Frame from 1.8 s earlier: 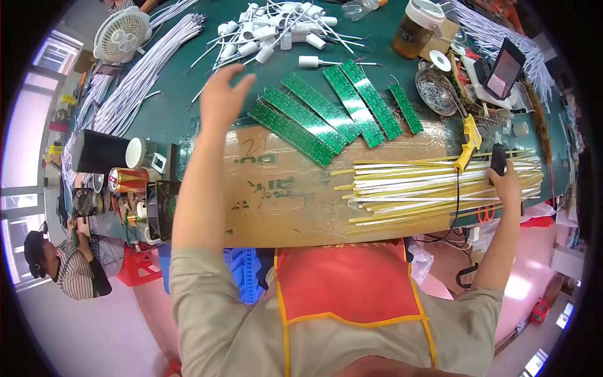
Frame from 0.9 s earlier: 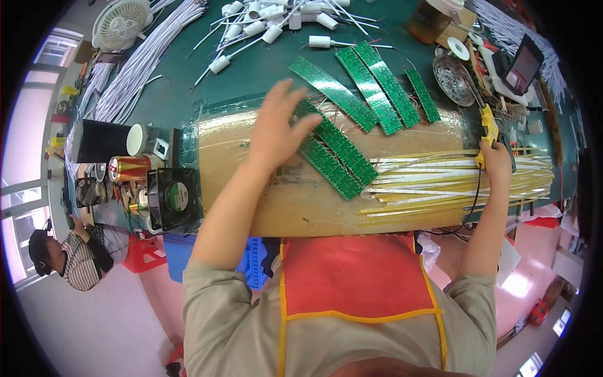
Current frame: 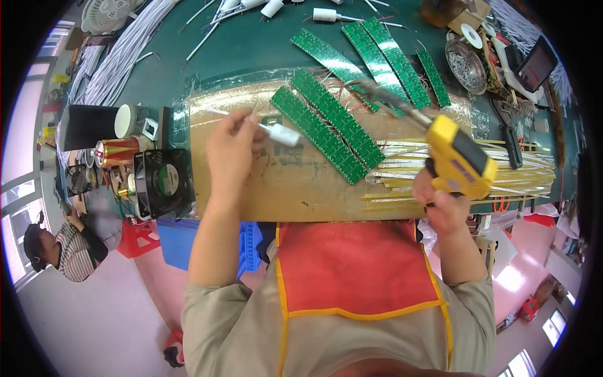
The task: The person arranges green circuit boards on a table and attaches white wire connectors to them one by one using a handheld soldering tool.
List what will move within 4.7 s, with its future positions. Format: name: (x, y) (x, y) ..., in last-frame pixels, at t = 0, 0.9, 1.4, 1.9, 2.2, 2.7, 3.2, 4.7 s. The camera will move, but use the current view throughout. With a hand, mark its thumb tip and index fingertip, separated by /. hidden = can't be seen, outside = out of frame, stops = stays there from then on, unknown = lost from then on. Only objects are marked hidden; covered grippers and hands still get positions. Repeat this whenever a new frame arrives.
yellow soldering gun: (457, 156) (401, 158) (358, 121) (359, 123) (358, 122) (356, 123) stops
white wire connector: (284, 135) (274, 123) (254, 112) stops
left hand: (254, 118)/(254, 113) (279, 127)/(277, 120) (267, 107)/(264, 107) stops
right hand: (438, 196)/(429, 153) (381, 197)/(383, 160) (348, 161)/(354, 155) (348, 160)/(354, 159) (348, 160)/(353, 157) (347, 160)/(352, 153) (345, 160)/(349, 147) (343, 159)/(346, 134)

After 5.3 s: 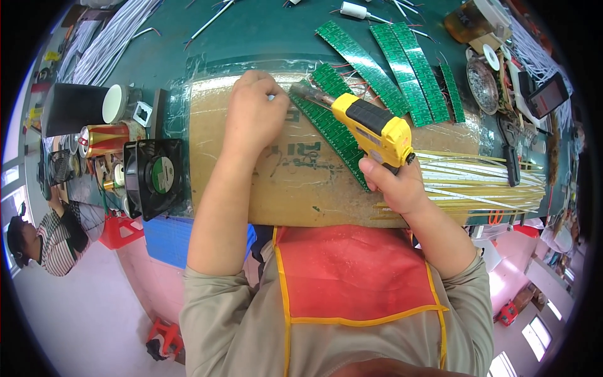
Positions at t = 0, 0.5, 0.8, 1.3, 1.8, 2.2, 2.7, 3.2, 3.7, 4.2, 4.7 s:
yellow soldering gun: (372, 127) (368, 128) (386, 126) (429, 128) (449, 154) (442, 172) (419, 168) (440, 156) (487, 119) stops
white wire connector: (270, 97) (269, 96) (269, 95) (268, 96) (276, 89) (284, 93) stops
white wire connector: hidden hidden hidden outside outside outside outside (149, 33) (312, 148) (307, 139) (308, 134)
left hand: (278, 95)/(277, 95) (277, 95)/(277, 96) (277, 95)/(276, 95) (276, 96)/(275, 96) (281, 87)/(279, 88) (284, 52)/(277, 53) outside (142, 22)/(121, 14) (314, 138)/(316, 128) (312, 131)/(312, 123) (314, 127)/(314, 121)
right hand: (360, 165)/(361, 142) (358, 165)/(357, 139) (372, 166)/(371, 152) (416, 164)/(406, 133) (435, 182)/(427, 151) (431, 198)/(427, 162) (411, 194)/(413, 180) (447, 187)/(428, 157) (495, 130)/(480, 127) (501, 143)/(492, 138) (555, 114)/(550, 108)

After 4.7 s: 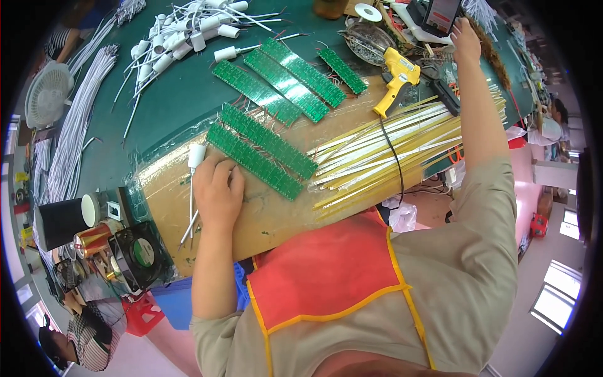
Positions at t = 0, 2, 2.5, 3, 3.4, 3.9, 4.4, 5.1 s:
white wire connector: (230, 177) (227, 178) (226, 178) (226, 179) (227, 177) (225, 177) (225, 178) (217, 170)
right hand: (465, 19)/(459, 19) (452, 12)/(447, 16) (454, 14)/(448, 17) (451, 21)/(452, 24) (455, 23)/(451, 25) (454, 23)/(449, 24) (465, 40)/(459, 39) (402, 82)/(401, 90)

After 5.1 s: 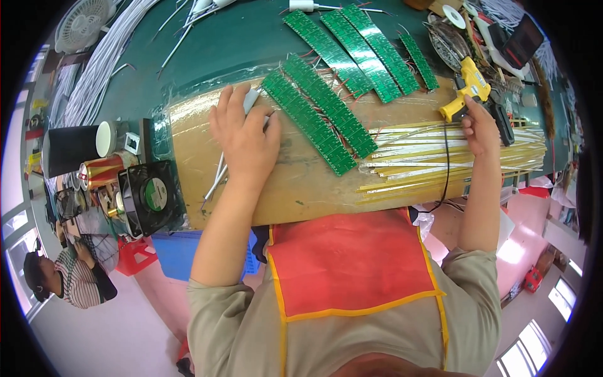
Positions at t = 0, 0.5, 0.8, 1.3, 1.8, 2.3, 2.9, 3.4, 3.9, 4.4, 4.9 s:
yellow soldering gun: (472, 83) (444, 80) (373, 105) (371, 103) (363, 104) (359, 102) (362, 104) (367, 107) (365, 107) (359, 109) (358, 110)
white wire connector: (266, 122) (258, 103) (259, 101) (259, 101) (257, 97) (257, 97) (258, 97) (258, 98) (254, 100) hidden hidden
left hand: (272, 116)/(268, 111) (265, 97)/(261, 95) (265, 95)/(261, 93) (266, 99)/(263, 94) (264, 94)/(260, 90) stops
right hand: (470, 94)/(465, 101) (440, 114)/(411, 82) (360, 143)/(355, 123) (358, 139)/(359, 131) (349, 142)/(352, 132) (347, 135)/(349, 132) (348, 134)/(347, 125) (353, 149)/(352, 130) (352, 145)/(352, 128) (347, 144)/(348, 126) (346, 145)/(348, 125)

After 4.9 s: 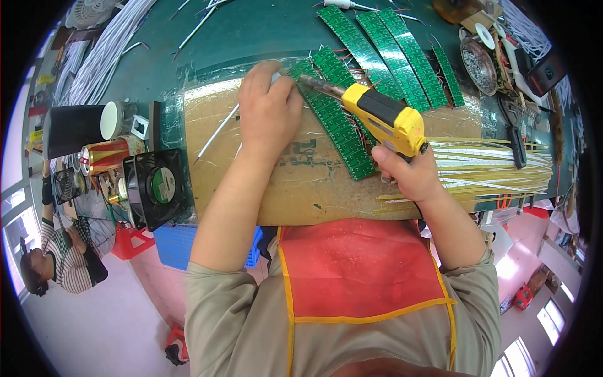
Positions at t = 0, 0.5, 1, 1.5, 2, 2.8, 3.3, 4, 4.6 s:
yellow soldering gun: (383, 117) (445, 128) (449, 128) (445, 129) (450, 126) (455, 129) (449, 131) (446, 134) (417, 127)
white wire connector: hidden hidden hidden outside outside (223, 138) (301, 116) hidden hidden
white wire connector: hidden hidden hidden hidden outside (320, 31) stops
right hand: (372, 153)/(374, 132) (423, 158)/(412, 124) (433, 155)/(417, 122) (428, 157)/(414, 125) (432, 154)/(416, 122) (438, 156)/(421, 123) (432, 160)/(416, 125) (425, 163)/(412, 127) (397, 162)/(396, 145)

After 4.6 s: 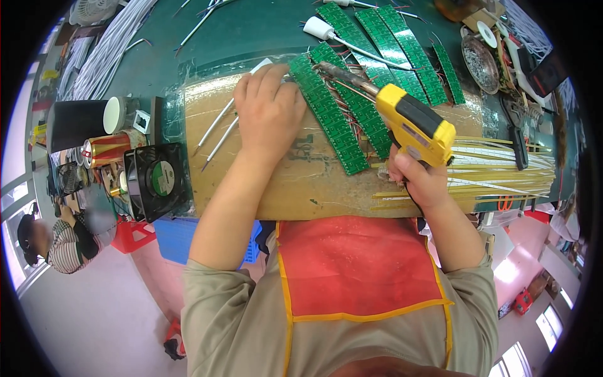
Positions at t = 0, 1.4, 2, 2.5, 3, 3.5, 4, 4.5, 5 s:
yellow soldering gun: (415, 123) (387, 119) (392, 120) (385, 121) (390, 122) (390, 124) (389, 124) (387, 123) (410, 124)
right hand: (394, 159)/(393, 142) (375, 151)/(376, 146) (379, 153)/(381, 149) (374, 153)/(374, 140) (376, 156)/(376, 142) (377, 159)/(377, 144) (377, 158)/(377, 140) (377, 156)/(375, 138) (391, 157)/(387, 132)

